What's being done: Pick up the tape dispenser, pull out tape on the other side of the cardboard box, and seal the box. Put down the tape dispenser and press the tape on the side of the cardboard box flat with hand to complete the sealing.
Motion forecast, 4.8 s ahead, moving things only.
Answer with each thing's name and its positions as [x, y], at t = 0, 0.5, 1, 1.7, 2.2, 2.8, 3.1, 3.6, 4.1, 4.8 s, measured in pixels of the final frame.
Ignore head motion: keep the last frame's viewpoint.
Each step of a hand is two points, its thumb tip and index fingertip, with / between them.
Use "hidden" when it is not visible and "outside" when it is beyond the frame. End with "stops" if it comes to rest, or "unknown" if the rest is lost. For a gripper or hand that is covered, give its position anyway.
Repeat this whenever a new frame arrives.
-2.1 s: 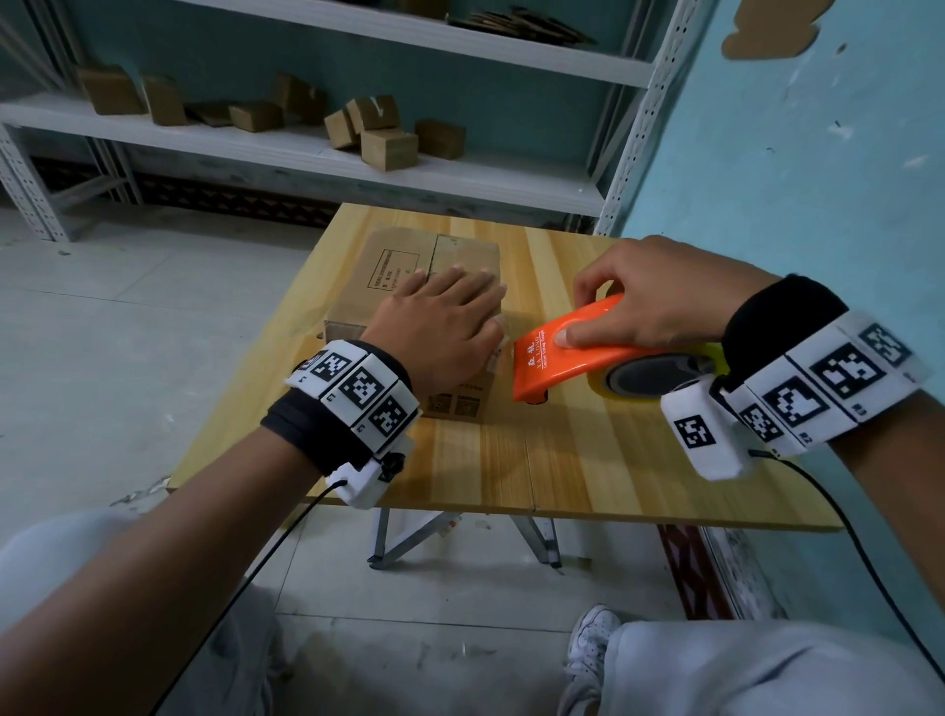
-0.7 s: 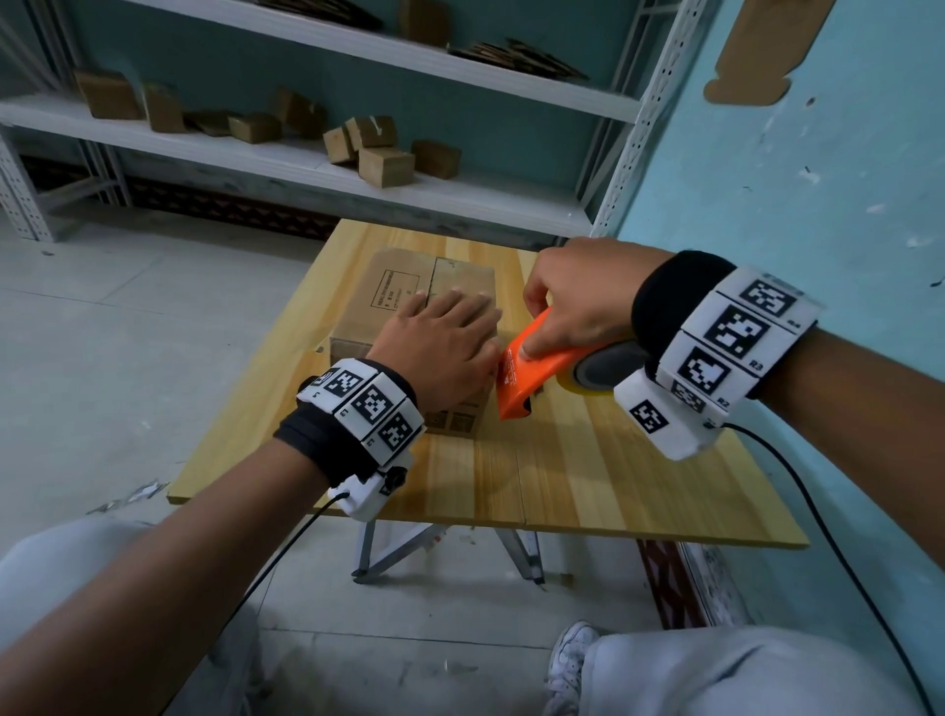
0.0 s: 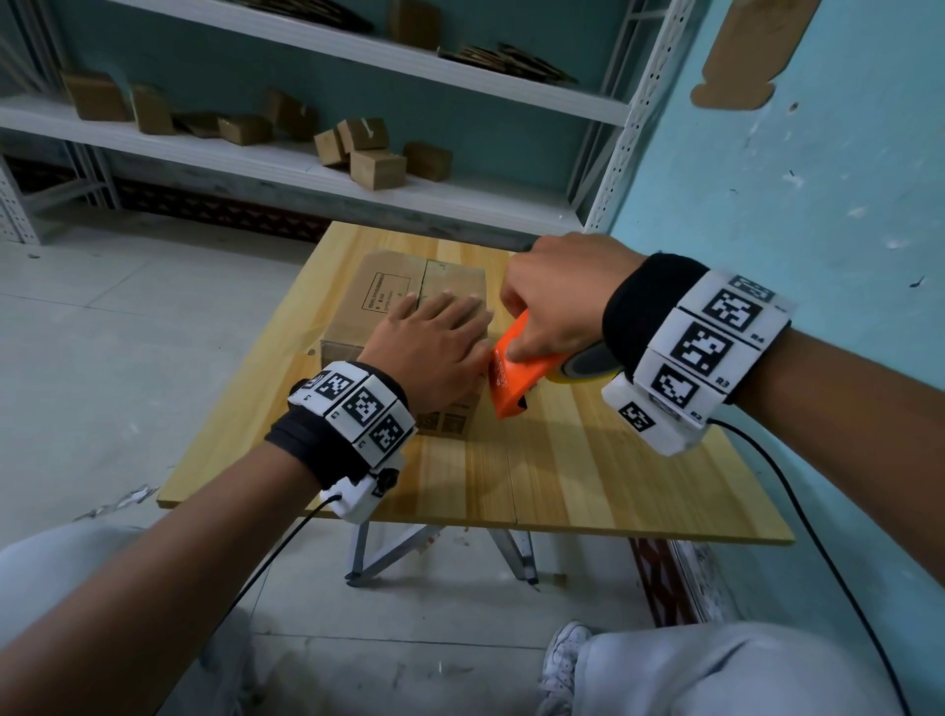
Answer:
orange tape dispenser with tape roll: [555, 356] [617, 367] [629, 370] [554, 367] [538, 370] [632, 330] [594, 337] [580, 346] [593, 360] [593, 360]
left hand: [492, 357]/[489, 320] [488, 345]/[490, 310] [488, 346]/[490, 309] [490, 357]/[488, 317] [491, 360]/[484, 323] [489, 346]/[488, 309] [487, 360]/[482, 331] [510, 341]/[498, 333] [479, 257]/[481, 215] [376, 253]/[398, 237]
right hand: [498, 347]/[532, 326] [546, 344]/[577, 342] [561, 340]/[593, 345] [513, 352]/[546, 338] [504, 346]/[536, 329] [584, 295]/[619, 297] [597, 326]/[598, 314] [569, 356]/[581, 326] [559, 256]/[550, 249] [544, 257]/[517, 262]

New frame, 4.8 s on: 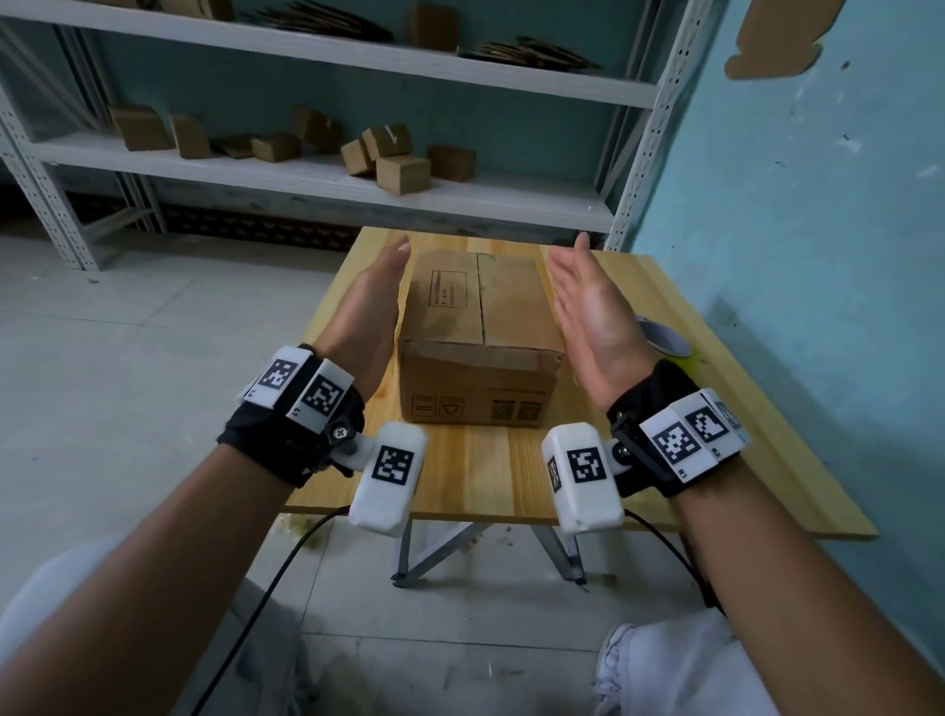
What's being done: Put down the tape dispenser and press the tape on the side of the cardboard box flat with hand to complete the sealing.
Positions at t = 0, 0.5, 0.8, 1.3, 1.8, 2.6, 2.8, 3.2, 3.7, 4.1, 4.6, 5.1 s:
left hand: [410, 248]/[430, 231] [418, 251]/[426, 242] [409, 253]/[413, 245] [422, 260]/[455, 263] [416, 273]/[454, 284] [411, 287]/[451, 298] [410, 282]/[444, 297] [395, 280]/[405, 291] [396, 281]/[421, 294] [437, 287]/[432, 257] [464, 336]/[478, 310] [473, 341]/[479, 313]
right hand: [583, 241]/[553, 249] [575, 246]/[546, 253] [581, 249]/[552, 259] [578, 267]/[550, 274] [564, 266]/[539, 297] [580, 285]/[533, 301] [582, 283]/[545, 301] [589, 291]/[549, 308] [581, 288]/[537, 307] [540, 295]/[534, 267] [505, 337]/[493, 323] [499, 350]/[494, 326]

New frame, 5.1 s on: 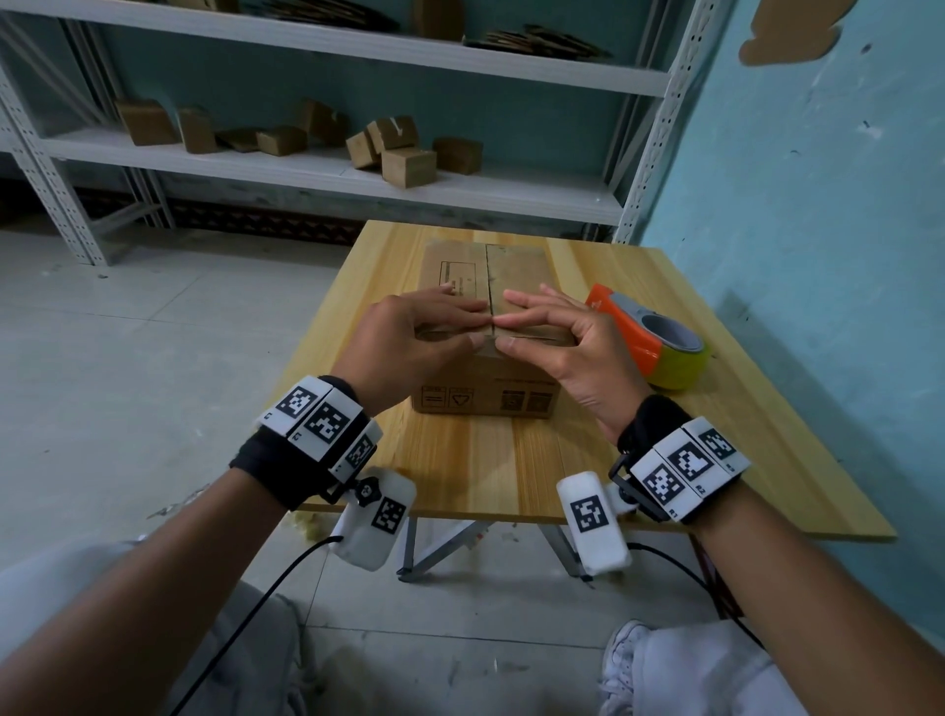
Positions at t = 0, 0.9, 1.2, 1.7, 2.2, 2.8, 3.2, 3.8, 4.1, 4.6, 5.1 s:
left hand: [479, 335]/[485, 307] [483, 344]/[486, 307] [482, 347]/[487, 309] [483, 346]/[487, 312] [481, 347]/[485, 312] [454, 353]/[482, 312] [463, 354]/[481, 313] [433, 350]/[479, 311] [422, 343]/[477, 309] [408, 274]/[407, 292] [377, 293]/[400, 316]
right hand: [505, 345]/[501, 320] [501, 353]/[500, 323] [502, 355]/[501, 324] [501, 347]/[499, 324] [506, 353]/[501, 322] [522, 364]/[507, 319] [517, 365]/[507, 321] [540, 367]/[513, 323] [559, 364]/[516, 322] [613, 277]/[598, 316] [608, 314]/[590, 320]

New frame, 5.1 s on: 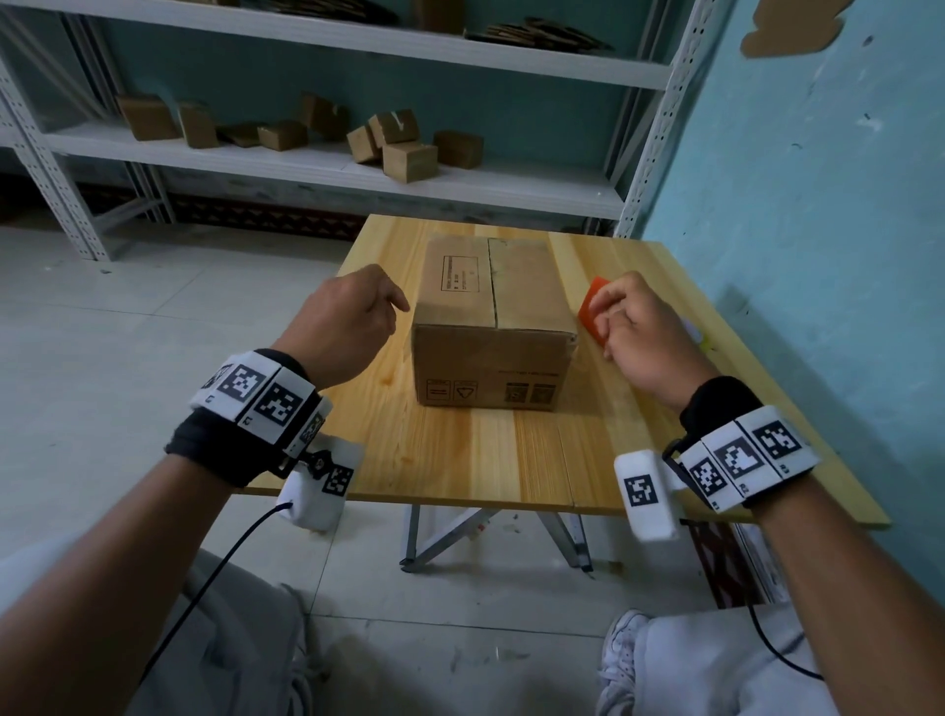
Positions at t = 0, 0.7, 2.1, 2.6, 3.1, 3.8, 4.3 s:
left hand: [380, 285]/[403, 307] [453, 330]/[407, 341] [424, 313]/[414, 334] [427, 298]/[430, 294] [462, 308]/[468, 298] [445, 308]/[440, 289] [413, 276]/[429, 270]
right hand: [608, 306]/[590, 312] [551, 336]/[585, 351] [566, 329]/[578, 348] [557, 312]/[556, 311] [547, 314]/[545, 310] [553, 324]/[573, 308] [581, 297]/[576, 294]

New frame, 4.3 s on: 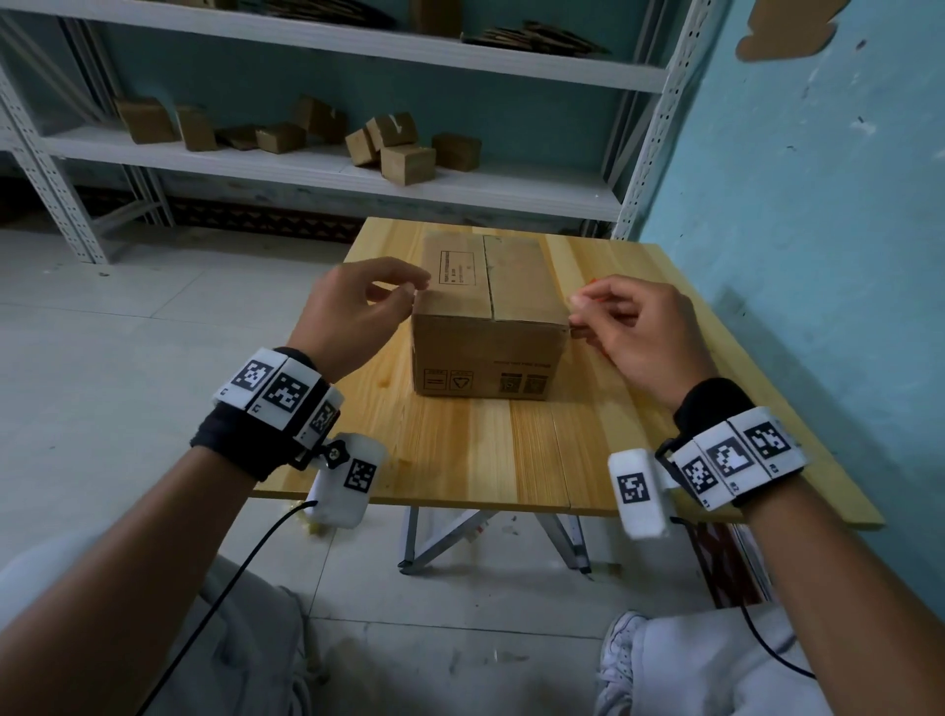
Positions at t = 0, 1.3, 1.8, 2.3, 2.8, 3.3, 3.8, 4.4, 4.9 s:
left hand: [410, 279]/[426, 273] [427, 328]/[435, 297] [428, 321]/[435, 296] [426, 335]/[438, 301] [425, 342]/[438, 303] [431, 349]/[438, 301] [435, 344]/[439, 302] stops
right hand: [577, 300]/[571, 297] [574, 333]/[555, 310] [577, 330]/[554, 312] [578, 329]/[555, 313] [580, 329]/[556, 313] [574, 342]/[556, 315] stops

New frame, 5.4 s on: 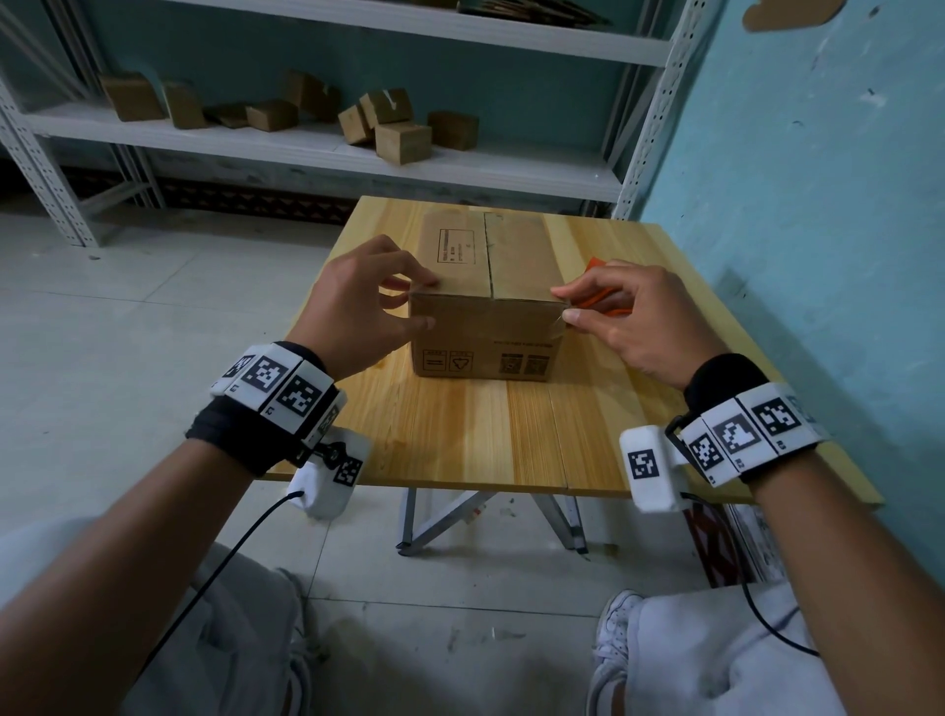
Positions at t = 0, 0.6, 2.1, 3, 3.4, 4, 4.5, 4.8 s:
left hand: [431, 315]/[433, 278] [430, 314]/[432, 279] [420, 305]/[433, 273] [422, 301]/[435, 273] [423, 304]/[435, 276] [475, 309]/[437, 282] [465, 314]/[437, 284] [464, 311]/[438, 282]
right hand: [566, 312]/[555, 290] [560, 321]/[557, 296] [558, 318]/[558, 300] [551, 325]/[558, 303] [546, 333]/[556, 302] [505, 307]/[553, 300] [489, 304]/[541, 293] [484, 314]/[536, 274]

